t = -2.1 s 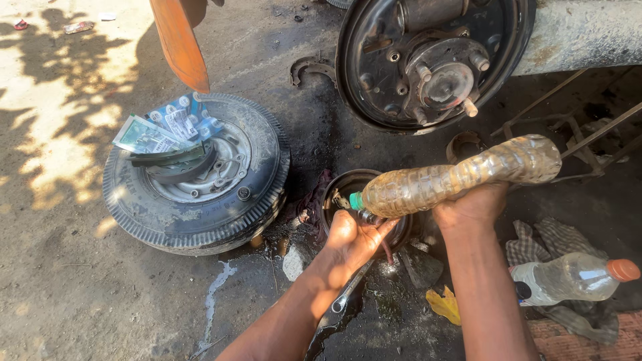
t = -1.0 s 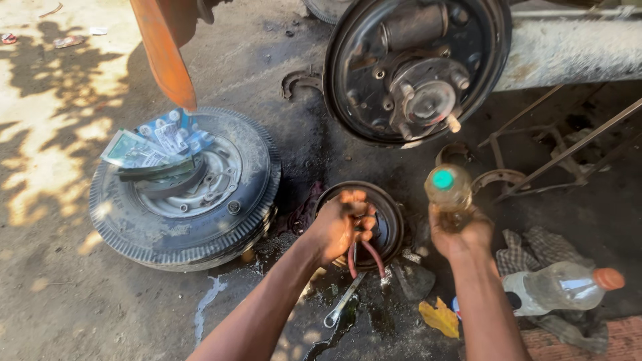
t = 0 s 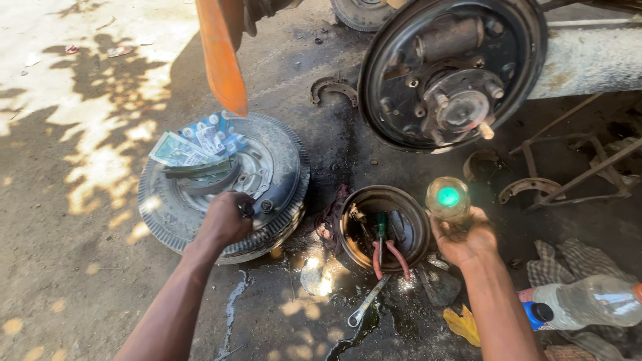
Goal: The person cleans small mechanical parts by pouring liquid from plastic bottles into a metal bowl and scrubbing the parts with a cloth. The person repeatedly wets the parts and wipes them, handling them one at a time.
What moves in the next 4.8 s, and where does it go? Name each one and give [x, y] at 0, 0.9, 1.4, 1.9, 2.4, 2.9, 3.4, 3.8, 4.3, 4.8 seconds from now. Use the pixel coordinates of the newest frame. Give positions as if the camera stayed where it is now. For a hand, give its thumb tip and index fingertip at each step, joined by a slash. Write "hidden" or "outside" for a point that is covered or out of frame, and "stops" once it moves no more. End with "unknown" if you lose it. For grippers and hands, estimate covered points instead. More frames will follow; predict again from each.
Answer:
crumpled plastic bottle with green cap: [448, 204] [443, 207] [448, 202] [470, 200] [480, 203] [474, 236] [460, 234] [456, 267] [441, 262] [441, 262]
long flat metal brake part: hidden hidden hidden hidden [353, 202] [355, 212] [354, 219] [346, 210] [339, 213] [332, 216]
small grey scrubbing cloth: [398, 225] [398, 225] [398, 225] [398, 225] [398, 225] [398, 225] [398, 225] [398, 225] [393, 220] [389, 215]
left hand: [245, 216]/[254, 201] [249, 221]/[247, 198] [268, 203]/[256, 180] [359, 220]/[367, 206] [366, 221]/[367, 215] [341, 220]/[349, 214] [357, 210]/[361, 220] [345, 222]/[348, 205] [333, 213]/[346, 206] [322, 203]/[339, 210]
right hand: [467, 207]/[450, 205] [467, 214]/[448, 214] [471, 209]/[451, 212] [488, 210]/[466, 211] [485, 214]/[465, 214] [485, 244]/[473, 242] [477, 245]/[465, 243] [459, 248]/[474, 243] [388, 224]/[390, 212] [387, 218]/[388, 210]

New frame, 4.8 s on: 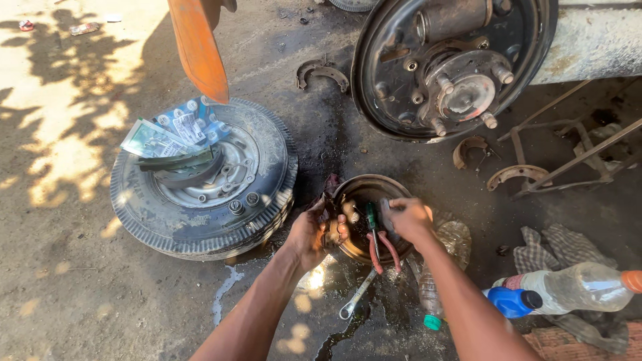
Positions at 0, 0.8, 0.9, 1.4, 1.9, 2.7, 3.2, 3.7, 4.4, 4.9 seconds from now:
long flat metal brake part: [329, 216] [335, 224] [336, 224] [348, 230] [342, 231] [352, 244] [354, 236] [355, 236] [357, 228] [370, 230]
small grey scrubbing cloth: [387, 213] [348, 216] [345, 219] [356, 221] [353, 221] [358, 221] hidden hidden hidden hidden
left hand: [318, 202]/[337, 210] [334, 208]/[352, 202] [332, 206]/[350, 200] [340, 213]/[356, 210] [339, 210]/[358, 207] [347, 215]/[361, 227] [347, 220]/[362, 225] [351, 216]/[364, 220] [354, 207]/[370, 209] [365, 207]/[383, 209]
right hand: [385, 215]/[386, 206] [344, 239]/[348, 213] [344, 245]/[346, 220] [358, 244]/[350, 224] [365, 257]/[348, 236] [371, 259]/[362, 217] [375, 237]/[370, 218] [371, 232]/[370, 204] [375, 222]/[375, 193] [384, 229]/[379, 202]

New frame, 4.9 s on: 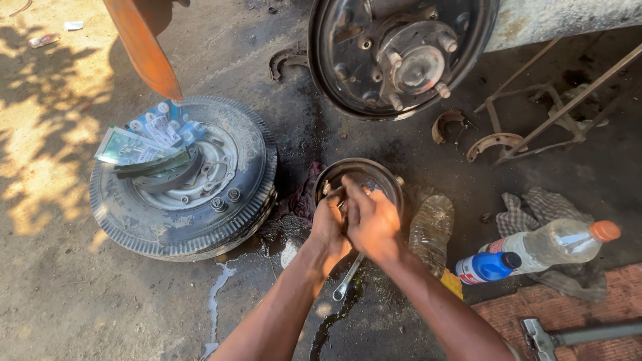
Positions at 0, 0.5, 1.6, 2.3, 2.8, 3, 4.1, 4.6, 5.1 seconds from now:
long flat metal brake part: [344, 215] [364, 224] [361, 234] [363, 238] [359, 241] [358, 240] [358, 249] stops
left hand: [337, 193]/[355, 192] [358, 206]/[367, 213] [361, 202]/[377, 210] [358, 218]/[377, 213] [351, 220]/[370, 222] [351, 218]/[372, 227] [349, 228]/[370, 232] [350, 232]/[367, 236] [354, 228]/[372, 233]
right hand: [355, 211]/[347, 186] [378, 216]/[373, 190] [390, 240]/[378, 215] [371, 222]/[365, 200] [375, 227]/[369, 192] [376, 233]/[369, 196] [365, 221]/[363, 201] [367, 233]/[362, 211] [372, 231]/[366, 211]

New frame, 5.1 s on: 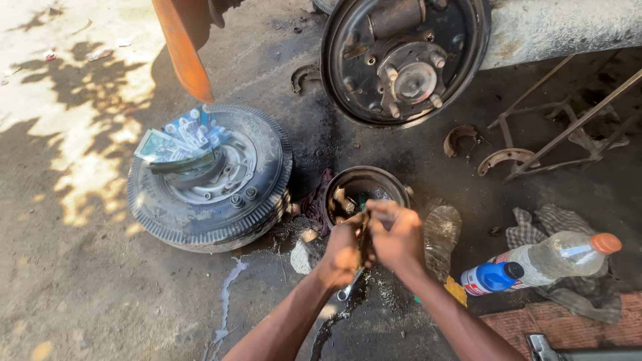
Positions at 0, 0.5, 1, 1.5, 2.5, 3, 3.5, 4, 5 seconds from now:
long flat metal brake part: [361, 239] [361, 236] [357, 234] [358, 234] [348, 232] [347, 238] [357, 245] [355, 244] [361, 243]
left hand: [355, 220]/[372, 225] [360, 217]/[377, 215] [356, 221]/[377, 227] [353, 217]/[372, 226] [342, 206]/[353, 213] [343, 210]/[355, 215] [344, 212]/[363, 213] [355, 213]/[370, 224] [359, 216]/[375, 224]
right hand: [371, 222]/[366, 203] [370, 220]/[367, 201] [375, 225]/[366, 204] [379, 221]/[373, 199] [398, 224]/[391, 216] [388, 222]/[384, 214] [367, 223]/[356, 221] [388, 222]/[374, 212] [403, 221]/[389, 213]

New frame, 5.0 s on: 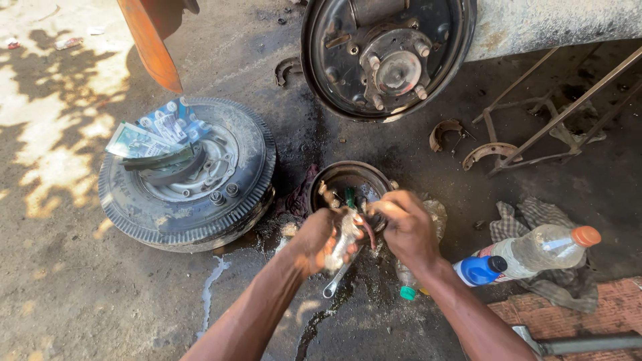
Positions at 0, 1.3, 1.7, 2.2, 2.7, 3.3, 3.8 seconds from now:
small grey scrubbing cloth: [371, 214] [356, 200] [360, 204] [360, 204] [367, 197] [350, 207] [354, 205]
right hand: [386, 217]/[372, 209] [357, 222]/[358, 213] [367, 220]/[362, 212] [363, 221]/[362, 211] [365, 214]/[365, 209] [357, 222]/[355, 218] [360, 219]/[360, 211]

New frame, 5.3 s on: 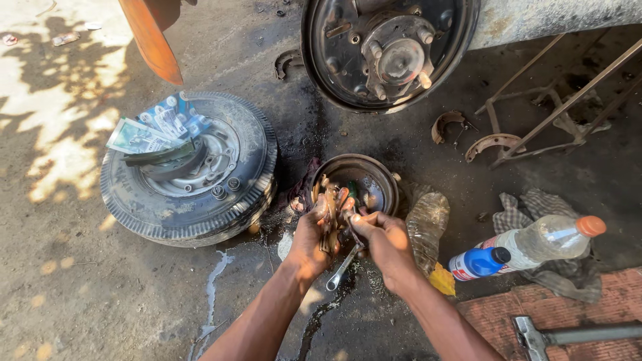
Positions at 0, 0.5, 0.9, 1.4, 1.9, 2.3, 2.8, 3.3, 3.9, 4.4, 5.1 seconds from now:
long flat metal brake part: [330, 221] [325, 222] [323, 227] [326, 228] [325, 231] [326, 234] [327, 236] [328, 238] [331, 232] [328, 231] [333, 225]
small grey scrubbing cloth: [352, 223] [333, 236] [335, 236] hidden hidden hidden hidden hidden [343, 222] [339, 241] [364, 205]
left hand: [327, 202]/[344, 198] [318, 198]/[336, 195] [323, 208]/[338, 201] [326, 210]/[344, 210] [328, 209]/[339, 215] [325, 213]/[337, 216] [327, 219]/[333, 222] [333, 217]/[344, 220] [324, 206]/[339, 209] stops
right hand: [354, 225]/[352, 227] [331, 242]/[335, 231] [337, 241]/[333, 243] [343, 237]/[341, 236] [346, 241]/[340, 233] [341, 244]/[334, 235] [347, 242]/[343, 247] [343, 228]/[340, 220] [341, 231]/[340, 224] [340, 238]/[339, 234] [375, 203]/[369, 192]

